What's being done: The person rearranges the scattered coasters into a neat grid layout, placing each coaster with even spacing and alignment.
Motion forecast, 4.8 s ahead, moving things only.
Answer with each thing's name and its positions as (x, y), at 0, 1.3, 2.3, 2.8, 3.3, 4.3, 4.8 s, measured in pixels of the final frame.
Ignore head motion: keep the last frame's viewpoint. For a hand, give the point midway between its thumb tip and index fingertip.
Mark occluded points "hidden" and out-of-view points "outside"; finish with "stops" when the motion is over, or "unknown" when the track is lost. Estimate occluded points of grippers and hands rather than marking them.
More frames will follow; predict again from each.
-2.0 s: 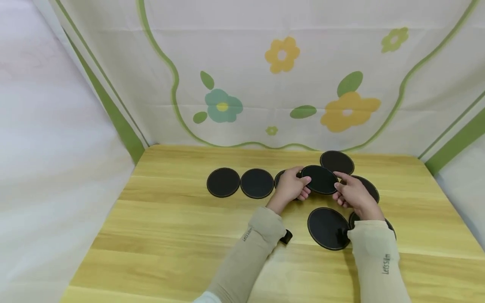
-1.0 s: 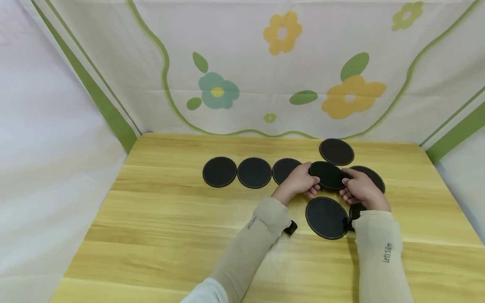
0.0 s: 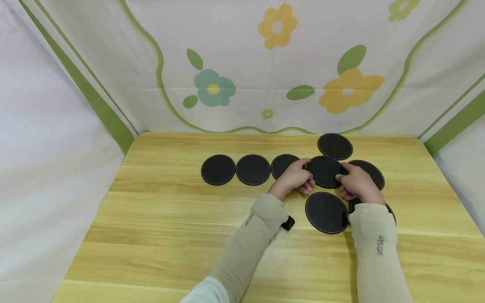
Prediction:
round black coaster: (327, 212) (327, 212) (327, 212) (327, 212) (328, 214) (323, 210) (314, 202)
left hand: (313, 167) (314, 166) (315, 168) (318, 169) (313, 201) (306, 205) (299, 206)
right hand: (341, 169) (343, 171) (341, 168) (346, 169) (345, 217) (338, 213) (332, 195)

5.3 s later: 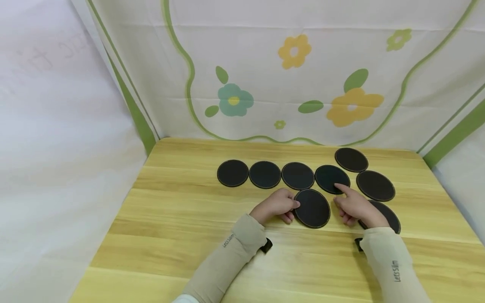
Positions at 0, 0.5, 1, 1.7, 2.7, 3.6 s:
round black coaster: (311, 208) (302, 207) (280, 203) (241, 210) (229, 205) (229, 204)
left hand: (297, 208) (286, 206) (268, 200) (230, 202) (217, 197) (218, 196)
right hand: (336, 193) (315, 201) (292, 198) (252, 206) (239, 202) (241, 200)

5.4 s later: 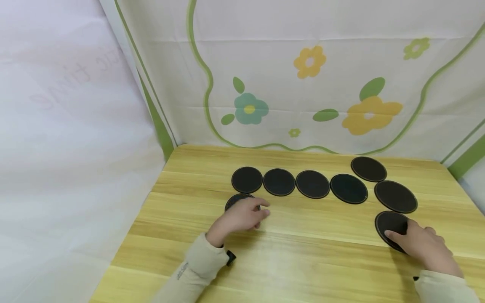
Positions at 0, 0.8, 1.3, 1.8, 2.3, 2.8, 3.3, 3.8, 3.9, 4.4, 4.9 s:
round black coaster: hidden (362, 236) (345, 226) (317, 213) (306, 209) (290, 206) (282, 213) stops
left hand: (271, 210) (354, 235) (333, 226) (303, 210) (292, 202) (278, 202) (271, 210) stops

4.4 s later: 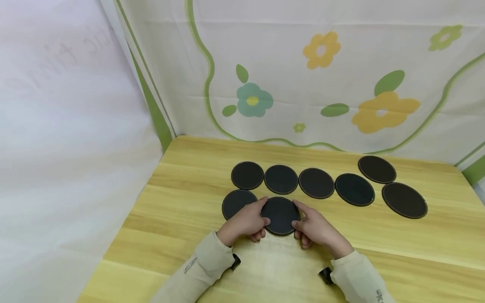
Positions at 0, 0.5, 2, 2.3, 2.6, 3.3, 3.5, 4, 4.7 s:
left hand: (270, 211) (272, 209) (272, 207) (259, 195) (258, 196) (260, 198) (264, 200) (268, 203) (268, 204)

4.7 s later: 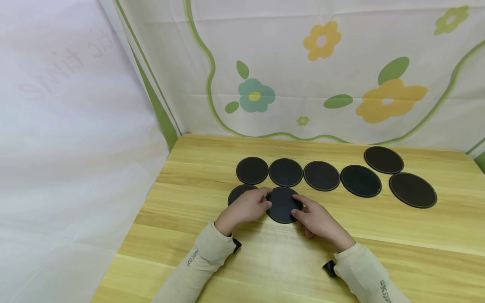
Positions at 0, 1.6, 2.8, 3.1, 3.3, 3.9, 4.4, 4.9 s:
round brownish-black coaster: (413, 190) hidden (409, 219) (410, 222) (410, 221) (386, 197) (378, 185) (371, 176)
left hand: (272, 198) (309, 216) (400, 218) (398, 220) (391, 218) (372, 189) (364, 175) (356, 167)

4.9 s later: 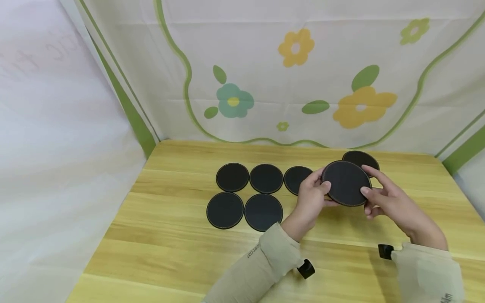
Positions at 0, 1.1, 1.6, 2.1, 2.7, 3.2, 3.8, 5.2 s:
round brownish-black coaster: (346, 183) (331, 202) (320, 210) (312, 214) (309, 215) (306, 215) stops
left hand: (333, 173) (318, 191) (306, 203) (300, 205) (299, 206) (301, 207) (305, 217) (301, 215)
right hand: (364, 178) (340, 191) (330, 202) (323, 210) (321, 210) (318, 211) (315, 210) (357, 168)

